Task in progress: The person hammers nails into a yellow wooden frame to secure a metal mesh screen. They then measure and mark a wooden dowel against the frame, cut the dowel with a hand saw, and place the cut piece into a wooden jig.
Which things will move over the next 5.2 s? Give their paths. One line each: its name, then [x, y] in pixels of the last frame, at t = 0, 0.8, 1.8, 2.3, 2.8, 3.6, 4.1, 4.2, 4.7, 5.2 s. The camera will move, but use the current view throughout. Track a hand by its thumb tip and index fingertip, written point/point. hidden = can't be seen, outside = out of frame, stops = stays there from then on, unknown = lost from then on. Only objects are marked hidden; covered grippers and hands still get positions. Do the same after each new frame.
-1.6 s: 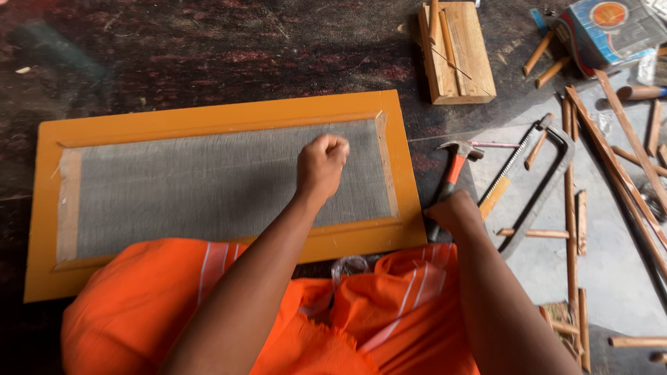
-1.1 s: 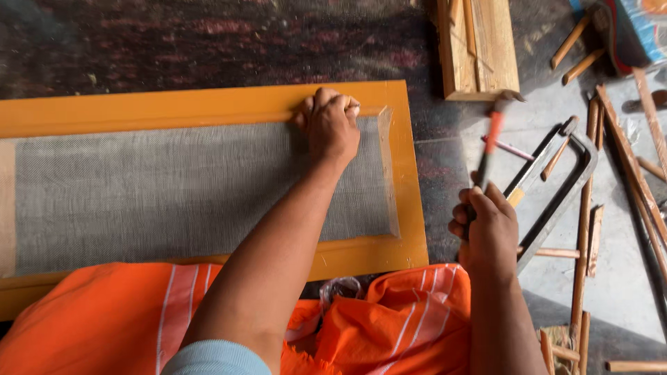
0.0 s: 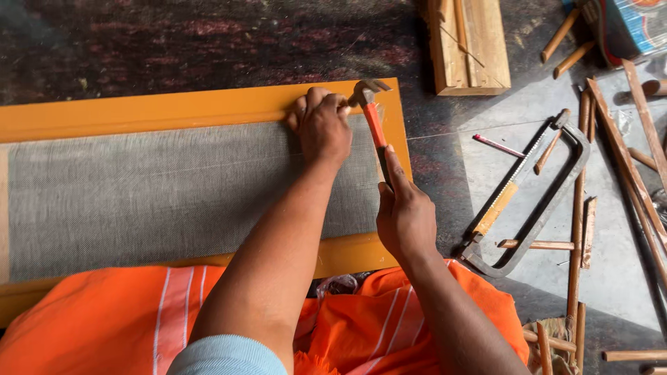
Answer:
claw hammer with orange and black handle: [380, 144] [435, 131] [423, 132] [409, 135] [414, 132] [411, 133] [402, 136] [407, 135] [432, 128] [433, 145]
left hand: [349, 106]/[346, 102] [346, 111]/[346, 100] [346, 114]/[345, 106] [344, 117]/[345, 108] [345, 116]/[345, 107] [345, 116]/[346, 108] [347, 116]/[344, 106] [347, 115]/[345, 106] [345, 117]/[345, 109] [340, 121]/[340, 97]
right hand: [386, 186]/[393, 142] [430, 172]/[446, 138] [420, 172]/[435, 137] [406, 182]/[425, 142] [408, 178]/[425, 138] [407, 178]/[422, 140] [401, 181]/[415, 143] [404, 180]/[422, 139] [411, 183]/[436, 148] [412, 195]/[422, 154]

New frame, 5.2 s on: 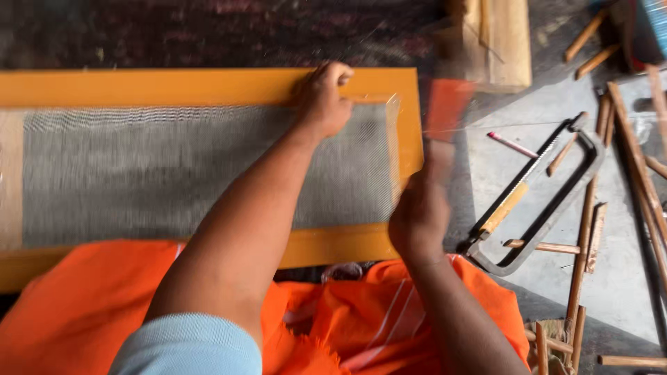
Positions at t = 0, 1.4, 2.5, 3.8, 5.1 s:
claw hammer with orange and black handle: [442, 130] [456, 117] [419, 141] outside [49, 100]
left hand: [345, 98]/[348, 72] [338, 259]/[336, 255] outside outside outside
right hand: [414, 179]/[430, 138] [438, 173]/[463, 129] [415, 192]/[432, 157] [20, 136]/outside [95, 148]/[84, 102]

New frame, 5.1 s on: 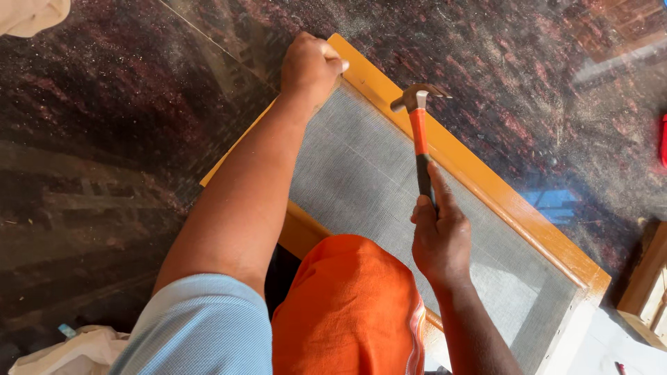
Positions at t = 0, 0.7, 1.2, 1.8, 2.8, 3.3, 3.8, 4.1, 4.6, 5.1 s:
claw hammer with orange and black handle: [421, 153] [418, 157] [414, 140] [426, 109] [527, 298] outside outside outside outside outside
left hand: [343, 65]/[334, 62] [339, 65]/[335, 63] [338, 65]/[336, 65] [337, 69]/[330, 63] [386, 97]/[378, 85] outside outside outside outside [574, 341]/[569, 336]
right hand: [423, 200]/[434, 167] [420, 202]/[431, 172] [419, 190]/[429, 154] [418, 174]/[433, 131] [516, 353]/[538, 321] outside outside outside outside outside

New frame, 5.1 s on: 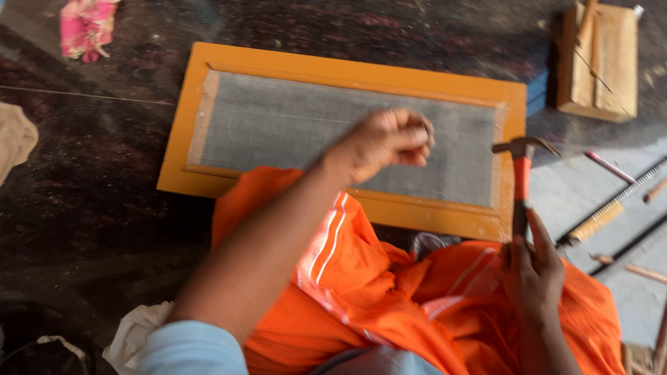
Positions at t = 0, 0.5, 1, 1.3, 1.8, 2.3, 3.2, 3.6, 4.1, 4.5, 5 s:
claw hammer with orange and black handle: [520, 198] [450, 174] [340, 85] [317, 82] [313, 83] [321, 83] [315, 90] [354, 87] [461, 162] [493, 148] [489, 139]
left hand: [422, 133]/[426, 132] [291, 64]/[291, 62] [295, 68]/[295, 69] [296, 70]/[295, 69] [295, 71]/[294, 68] [287, 72]/[288, 58] [282, 78]/[281, 60] [281, 68]/[283, 56] [326, 42]/[337, 36] [413, 132]/[417, 118] [453, 175]/[455, 179]
right hand: [521, 239]/[531, 213] [455, 216]/[461, 188] [353, 123]/[354, 94] [333, 119]/[328, 88] [327, 115]/[322, 85] [341, 122]/[332, 87] [330, 119]/[323, 87] [363, 129]/[364, 100] [460, 195]/[468, 170] [461, 190]/[496, 157] [462, 189]/[501, 150]

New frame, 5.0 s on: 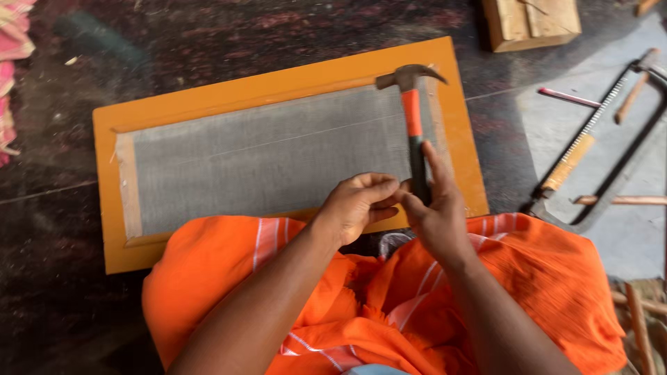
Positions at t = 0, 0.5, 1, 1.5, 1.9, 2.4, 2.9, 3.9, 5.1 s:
claw hammer with orange and black handle: [415, 136] [435, 135] [429, 150] [377, 119] [360, 120] [375, 93] [387, 108] [481, 146] [469, 130]
left hand: [392, 180]/[398, 182] [383, 167]/[383, 169] [314, 96]/[314, 97] [314, 103]/[312, 98] [314, 103]/[314, 99] [291, 96]/[275, 68] [289, 100]/[277, 75] [301, 139]/[294, 120] [320, 247]/[310, 229]
right hand: [402, 194]/[430, 144] [409, 191]/[443, 144] [403, 195]/[432, 152] [359, 158]/[362, 120] [345, 162]/[345, 126] [352, 145]/[354, 105] [358, 147]/[362, 113] [475, 156]/[473, 166] outside

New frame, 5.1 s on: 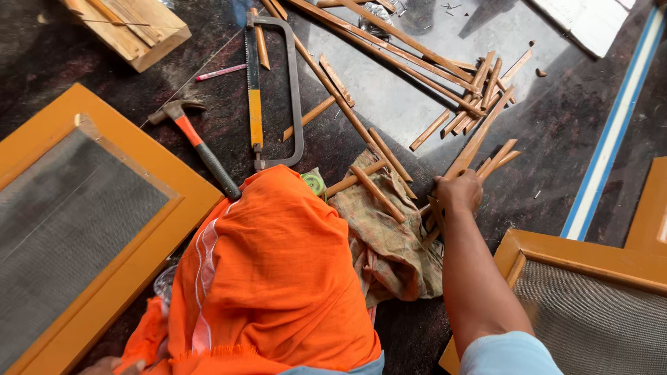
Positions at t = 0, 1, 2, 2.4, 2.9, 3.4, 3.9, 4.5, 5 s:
wooden beading strip with mitred tip: [471, 149] [323, 74] [37, 322] [31, 320] [42, 325] [51, 323] [63, 318] [365, 110] [490, 152]
left hand: [137, 352]/[116, 345] [118, 361]/[100, 362] outside outside outside/[1, 315] outside/[12, 318] [9, 330]/[23, 310] [8, 324]/[13, 309] [20, 321]/[31, 309]
right hand: [440, 179]/[459, 179] [372, 171]/[371, 161] [203, 326]/[196, 340] [194, 340]/[185, 324] [195, 341]/[189, 326] [193, 343]/[187, 333] [197, 338]/[190, 334] [343, 188]/[347, 173] [463, 204]/[470, 198]

